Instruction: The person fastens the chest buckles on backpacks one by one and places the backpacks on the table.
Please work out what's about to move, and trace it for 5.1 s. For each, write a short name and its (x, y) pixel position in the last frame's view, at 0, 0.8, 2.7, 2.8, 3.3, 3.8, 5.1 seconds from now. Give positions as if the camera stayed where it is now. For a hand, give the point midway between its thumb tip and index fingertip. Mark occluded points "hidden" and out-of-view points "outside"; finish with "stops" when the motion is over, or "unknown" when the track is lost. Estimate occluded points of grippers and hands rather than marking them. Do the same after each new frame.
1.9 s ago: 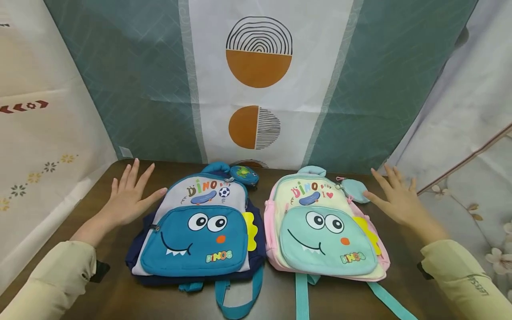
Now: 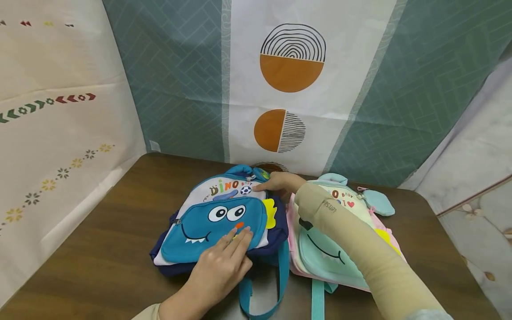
navy blue dinosaur backpack: (220, 222) (215, 210) (196, 231) (200, 231) (213, 222) (220, 216) (218, 216)
left hand: (248, 242) (253, 199) (145, 227) (146, 221) (160, 184) (190, 183) (213, 229)
right hand: (260, 189) (249, 157) (255, 175) (260, 179) (259, 197) (260, 192) (231, 221)

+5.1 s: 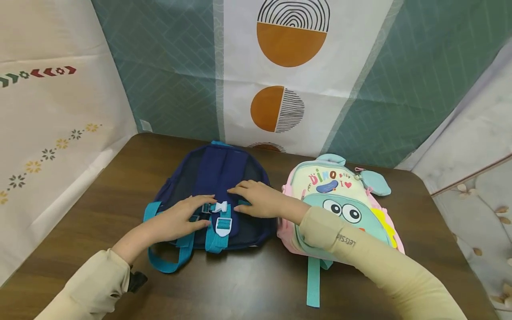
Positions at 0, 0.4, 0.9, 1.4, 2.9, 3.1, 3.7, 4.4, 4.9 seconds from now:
left hand: (210, 211) (210, 211) (209, 210) (209, 212) (204, 205) (197, 199) (200, 202) (204, 202) (209, 203)
right hand: (228, 202) (217, 213) (210, 208) stops

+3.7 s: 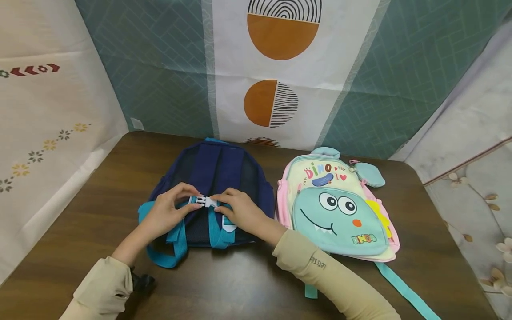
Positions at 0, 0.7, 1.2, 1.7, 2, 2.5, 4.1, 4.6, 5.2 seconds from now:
pink and mint dinosaur backpack: (335, 206) (335, 206) (335, 206) (335, 206) (335, 206) (335, 206) (416, 214) (403, 203) (355, 215)
left hand: (196, 200) (200, 200) (205, 201) (253, 189) (280, 172) (286, 188) (323, 188) (310, 173) (308, 194)
right hand: (210, 204) (209, 201) (208, 204) (243, 223) (276, 245) (296, 238) unknown

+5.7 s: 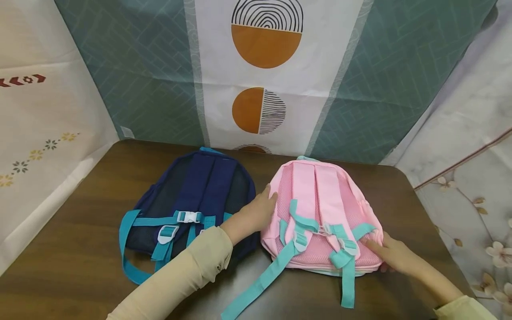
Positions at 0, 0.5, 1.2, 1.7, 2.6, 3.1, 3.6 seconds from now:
left hand: (273, 202) (279, 211) (322, 234) (316, 230) (311, 228) stops
right hand: (368, 245) (373, 233) (336, 227) (327, 233) stops

